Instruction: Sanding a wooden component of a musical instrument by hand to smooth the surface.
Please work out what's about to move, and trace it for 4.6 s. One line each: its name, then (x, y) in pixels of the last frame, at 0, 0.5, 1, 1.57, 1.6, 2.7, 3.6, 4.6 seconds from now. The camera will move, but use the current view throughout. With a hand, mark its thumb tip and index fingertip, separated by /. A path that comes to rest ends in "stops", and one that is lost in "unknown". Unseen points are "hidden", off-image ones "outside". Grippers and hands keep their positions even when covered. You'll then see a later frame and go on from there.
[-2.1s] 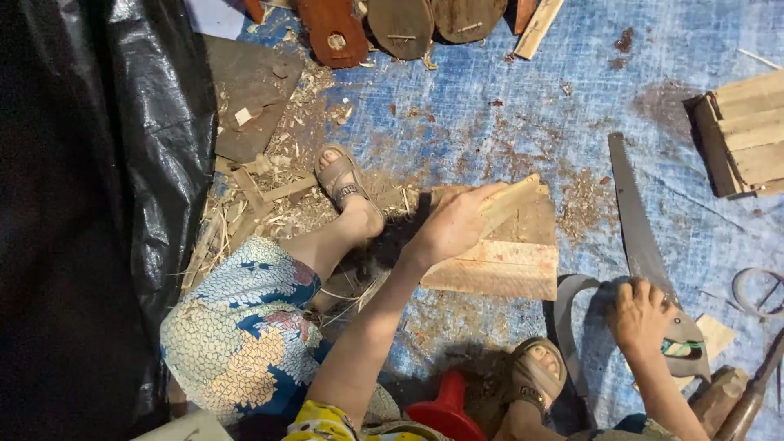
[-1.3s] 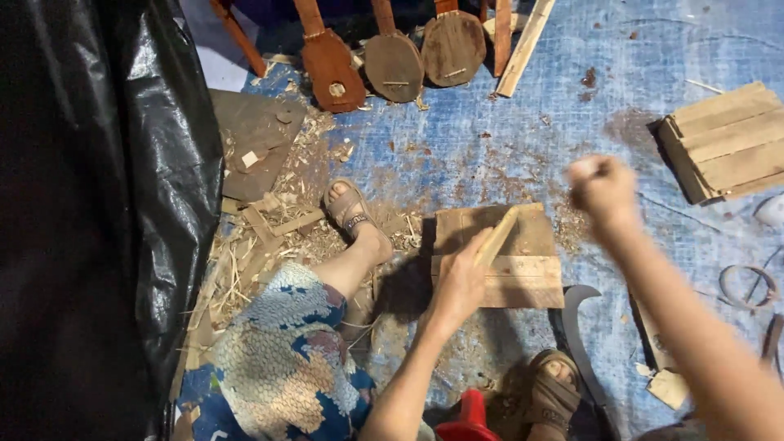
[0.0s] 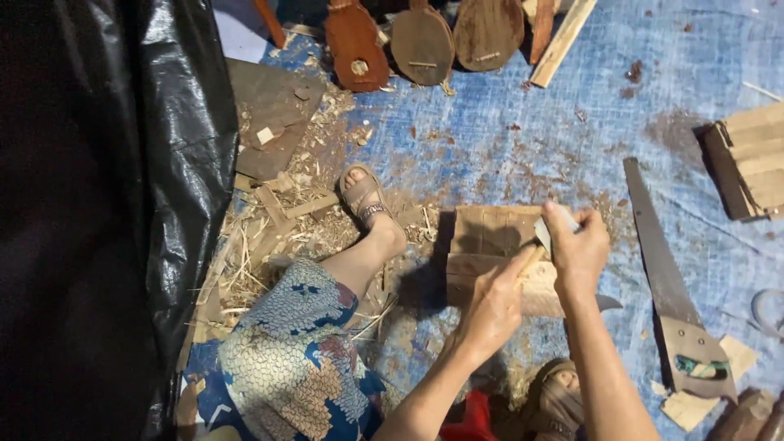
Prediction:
thin pale wooden piece: (530, 260) (525, 265) (518, 271) (526, 265) (530, 271) (525, 256) (508, 270) (521, 257)
small piece of sandpaper: (548, 230) (537, 233) (528, 237) (541, 231) (550, 228) (549, 217) (522, 239) (560, 219)
left hand: (523, 285)/(537, 247) (514, 288)/(532, 243) (503, 300)/(522, 254) (512, 297)/(530, 254) (513, 298)/(532, 255) (511, 284)/(526, 253) (504, 287)/(517, 249) (499, 289)/(513, 246)
right hand: (547, 208)/(570, 227) (552, 209)/(557, 227) (543, 210)/(557, 234) (558, 206)/(566, 225) (561, 204)/(568, 221) (556, 200)/(565, 214) (533, 212)/(548, 231) (569, 214)/(560, 208)

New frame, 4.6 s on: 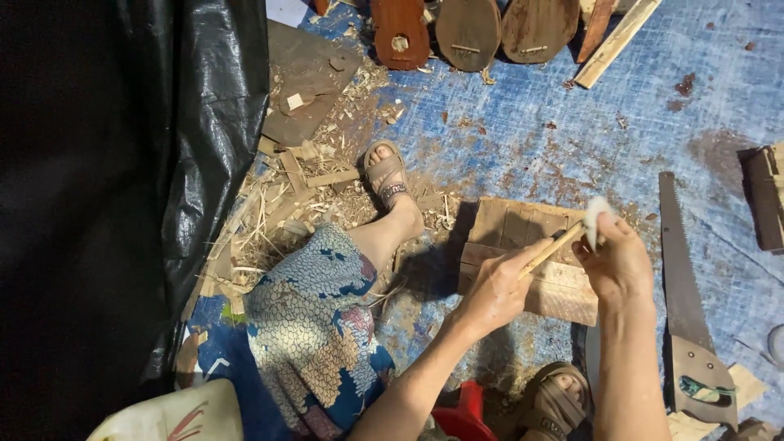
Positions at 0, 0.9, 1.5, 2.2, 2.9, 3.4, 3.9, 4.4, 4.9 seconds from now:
small piece of sandpaper: (595, 217) (586, 211) (583, 213) (571, 214) (580, 210) (573, 207) (568, 219) (568, 216) (573, 202)
right hand: (606, 212)/(597, 205) (600, 207)/(600, 217) (596, 208)/(598, 214) (584, 208)/(589, 221) (593, 207)/(593, 215) (586, 203)/(590, 213) (582, 215)/(585, 226) (580, 210)/(583, 221) (582, 195)/(589, 205)

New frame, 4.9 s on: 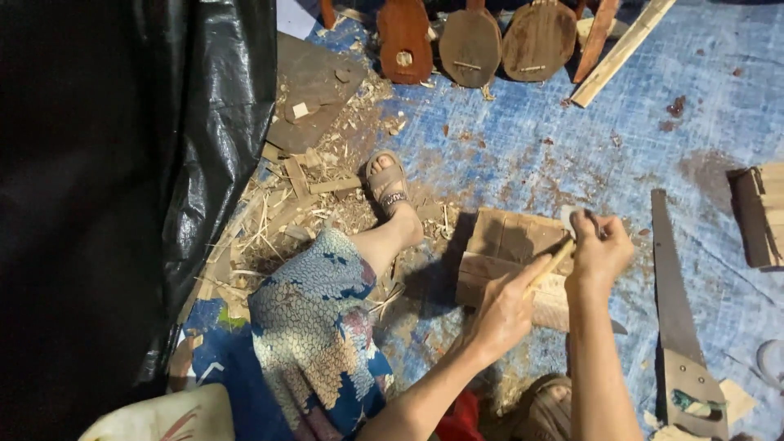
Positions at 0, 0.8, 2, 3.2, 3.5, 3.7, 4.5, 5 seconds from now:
small piece of sandpaper: (570, 219) (569, 223) (593, 227) hidden hidden hidden (572, 227) (576, 228)
left hand: (531, 292)/(552, 263) (535, 294)/(555, 261) (530, 295)/(547, 252) (532, 287)/(543, 250) (540, 286)/(560, 251) (542, 294)/(561, 260) (537, 287)/(555, 249) (540, 294)/(564, 260)
right hand: (578, 213)/(585, 223) (582, 213)/(589, 225) (601, 229)/(606, 227) (581, 250)/(583, 227) (592, 254)/(591, 229) (591, 243)/(585, 231) (593, 257)/(574, 221) (597, 258)/(579, 221)

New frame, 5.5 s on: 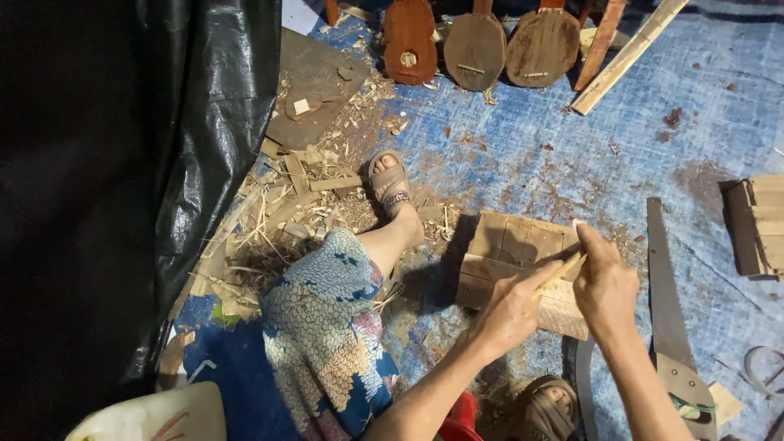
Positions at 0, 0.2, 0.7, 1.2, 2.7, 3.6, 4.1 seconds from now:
thin pale wooden piece: (560, 269) (553, 270) (549, 266) (551, 266) (562, 272) (541, 274) (544, 273)
left hand: (535, 297)/(560, 268) (537, 298)/(562, 257) (537, 289)/(559, 255) (540, 290)/(567, 254) (535, 295)/(572, 260) (529, 293)/(549, 253) (529, 295)/(554, 256)
right hand: (596, 254)/(580, 226) (589, 256)/(572, 228) (585, 259)/(570, 227) (586, 256)/(572, 227) (592, 249)/(585, 227) (573, 267)/(564, 238) (582, 261)/(567, 237)

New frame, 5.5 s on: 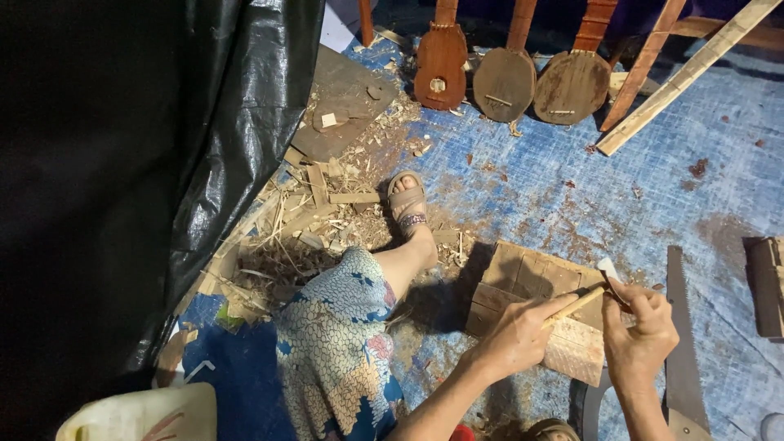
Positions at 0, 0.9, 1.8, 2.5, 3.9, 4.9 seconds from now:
thin pale wooden piece: (576, 305) (567, 304) (572, 313) (559, 313) (579, 322) (571, 320)
small piece of sandpaper: (609, 269) (597, 277) (602, 280) (581, 286) (604, 283) (597, 280)
left hand: (544, 333)/(574, 293) (545, 326)/(573, 288) (548, 330)/(584, 299) (543, 328)/(573, 295) (554, 339)/(587, 310) (549, 335)/(593, 303)
right hand: (609, 298)/(615, 283) (604, 298)/(600, 272) (604, 302)/(608, 275) (594, 313)/(589, 279) (616, 313)/(613, 278) (608, 302)/(601, 279)

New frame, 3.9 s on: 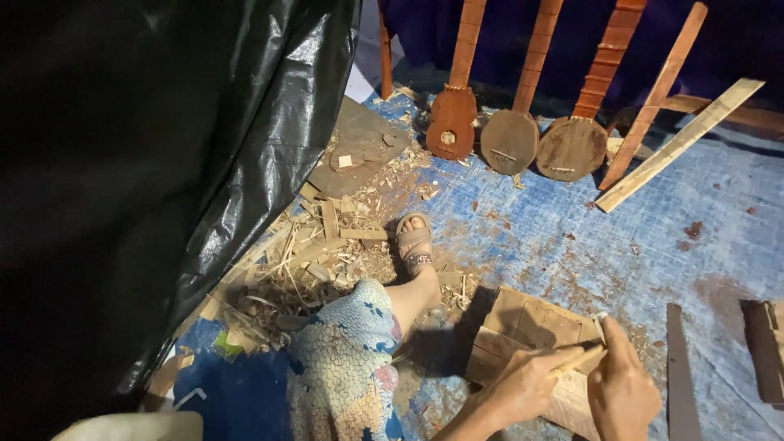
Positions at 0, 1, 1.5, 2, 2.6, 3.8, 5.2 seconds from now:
thin pale wooden piece: (578, 360) (570, 357) (568, 351) (577, 358) (572, 358) (565, 353) (566, 348)
small piece of sandpaper: (600, 323) (594, 320) (587, 319) (597, 320) (589, 322) (586, 319) (588, 312)
left hand: (553, 377)/(585, 349) (548, 372)/(591, 342) (548, 367)/(582, 336) (547, 379)/(579, 342) (548, 375)/(578, 339) (546, 373)/(573, 340) (548, 366)/(575, 330)
right hand: (612, 354)/(609, 319) (605, 342)/(597, 319) (600, 343)/(595, 318) (611, 354)/(604, 319) (603, 349)/(598, 322) (596, 353)/(589, 321) (599, 339)/(591, 317)

